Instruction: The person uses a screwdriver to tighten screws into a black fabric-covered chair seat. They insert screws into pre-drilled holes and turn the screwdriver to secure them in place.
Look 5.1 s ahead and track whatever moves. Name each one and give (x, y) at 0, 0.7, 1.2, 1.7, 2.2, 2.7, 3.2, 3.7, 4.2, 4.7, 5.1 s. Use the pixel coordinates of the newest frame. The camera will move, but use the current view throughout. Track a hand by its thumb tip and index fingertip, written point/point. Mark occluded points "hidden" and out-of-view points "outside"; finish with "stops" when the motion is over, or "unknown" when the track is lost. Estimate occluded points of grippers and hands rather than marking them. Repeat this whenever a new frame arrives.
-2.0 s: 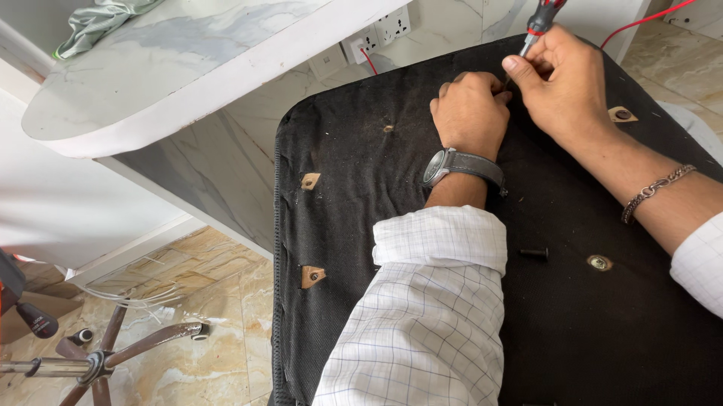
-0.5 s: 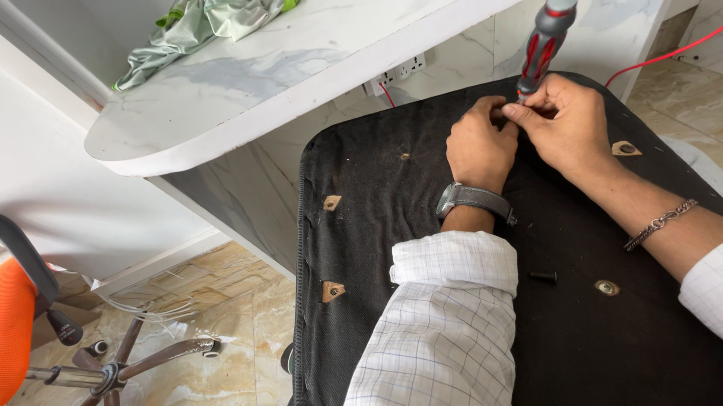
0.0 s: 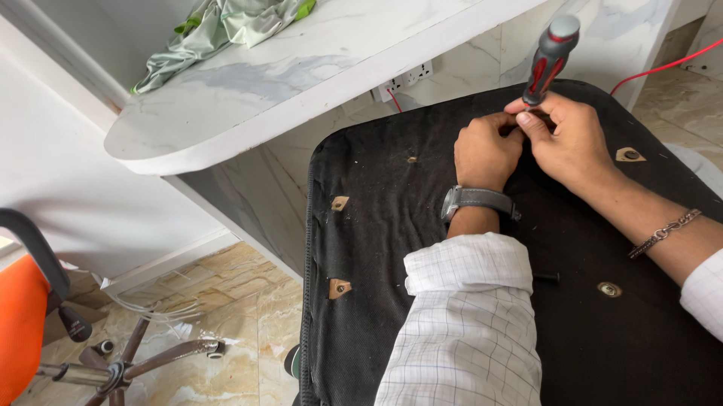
red and black screwdriver: (542, 77) (544, 71) (541, 75) (506, 76) (520, 64) (525, 64) (537, 67) (539, 74) (535, 72) (540, 73) (535, 77)
left hand: (524, 125)/(518, 117) (525, 126)/(518, 126) (525, 122)/(517, 129) (509, 130)/(510, 127) (512, 140)/(504, 134) (513, 139)/(505, 135) (515, 135)/(509, 131) (519, 130)/(509, 128) (519, 127)/(512, 132) stops

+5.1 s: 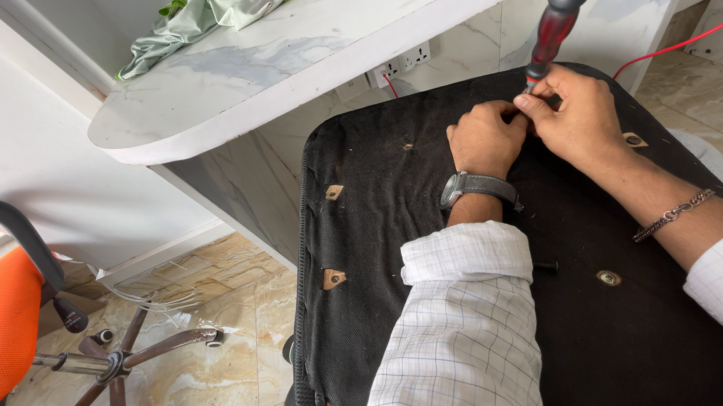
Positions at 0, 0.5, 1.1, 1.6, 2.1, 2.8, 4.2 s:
right hand: (519, 97)/(527, 99) (531, 88)/(524, 96) (532, 85)/(521, 89) (528, 86)/(518, 89) (529, 83)/(521, 88) (531, 88)/(525, 84) (524, 94)/(529, 91)

